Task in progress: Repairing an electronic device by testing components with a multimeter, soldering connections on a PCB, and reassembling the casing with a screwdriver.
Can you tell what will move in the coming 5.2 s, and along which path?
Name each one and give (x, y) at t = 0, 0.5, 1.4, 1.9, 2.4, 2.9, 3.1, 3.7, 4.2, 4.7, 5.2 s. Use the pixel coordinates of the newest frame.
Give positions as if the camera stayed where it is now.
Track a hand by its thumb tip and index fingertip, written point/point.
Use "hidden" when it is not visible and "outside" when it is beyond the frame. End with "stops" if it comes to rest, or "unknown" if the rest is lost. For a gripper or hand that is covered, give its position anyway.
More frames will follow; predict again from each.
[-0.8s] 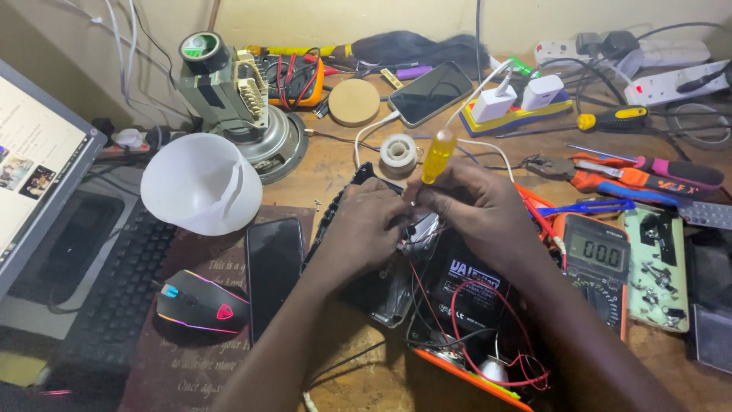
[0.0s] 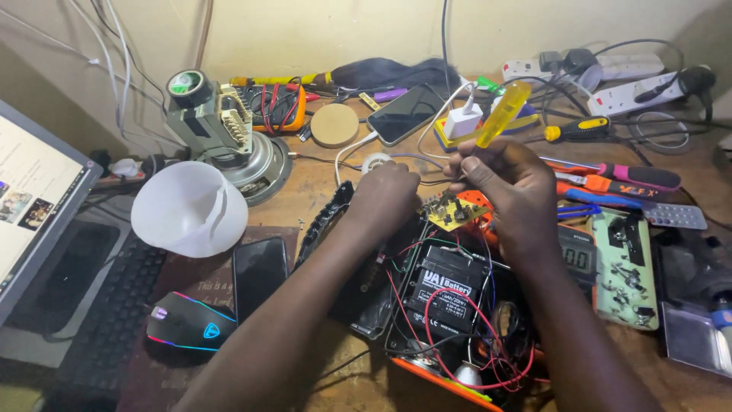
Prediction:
yellow-handled screwdriver: (487, 137) (485, 139) (372, 234) (369, 254) (381, 274) (373, 257) (365, 264) (337, 254) (348, 267) (355, 270) (358, 264)
left hand: (411, 201)/(408, 191) (360, 208)/(373, 208) (357, 282)/(358, 266) (358, 290)/(360, 261) (361, 283)/(356, 267) (364, 294)/(378, 274) (362, 295)/(361, 284) (366, 295)/(367, 287) (365, 296)/(369, 277) (369, 296)/(376, 275) (366, 294)/(370, 279)
right hand: (465, 160)/(462, 150) (461, 161)/(455, 149) (354, 252)/(350, 258) (348, 279)/(351, 273) (351, 286)/(358, 288) (348, 284)/(351, 277) (352, 288)/(344, 234) (345, 265)/(320, 221) (352, 270)/(326, 250) (334, 294)/(340, 290) (355, 285)/(338, 267)

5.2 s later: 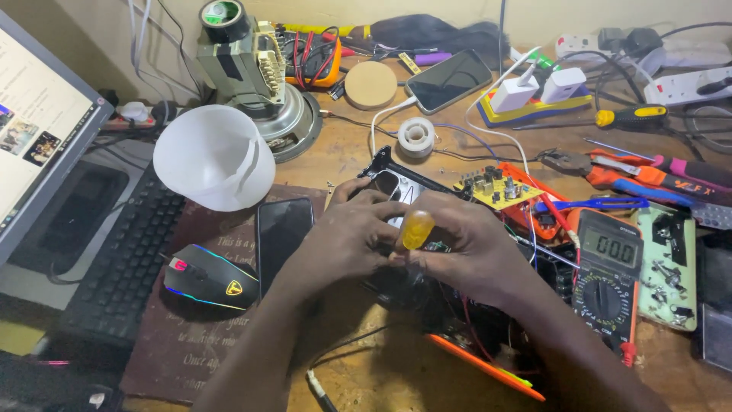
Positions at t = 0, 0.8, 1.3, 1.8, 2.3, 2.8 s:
yellow-handled screwdriver: (414, 233) (409, 224) (427, 224) (424, 218) (600, 119) (577, 129)
left hand: (401, 266)/(407, 252) (387, 263)/(402, 253) (391, 260)/(409, 251) (395, 259)/(403, 249) (455, 184)/(428, 190) (441, 172)/(431, 169)
right hand: (408, 256)/(392, 235) (405, 253)/(384, 243) (418, 248)/(398, 237) (421, 240)/(400, 229) (572, 138)/(557, 137) (555, 150)/(540, 147)

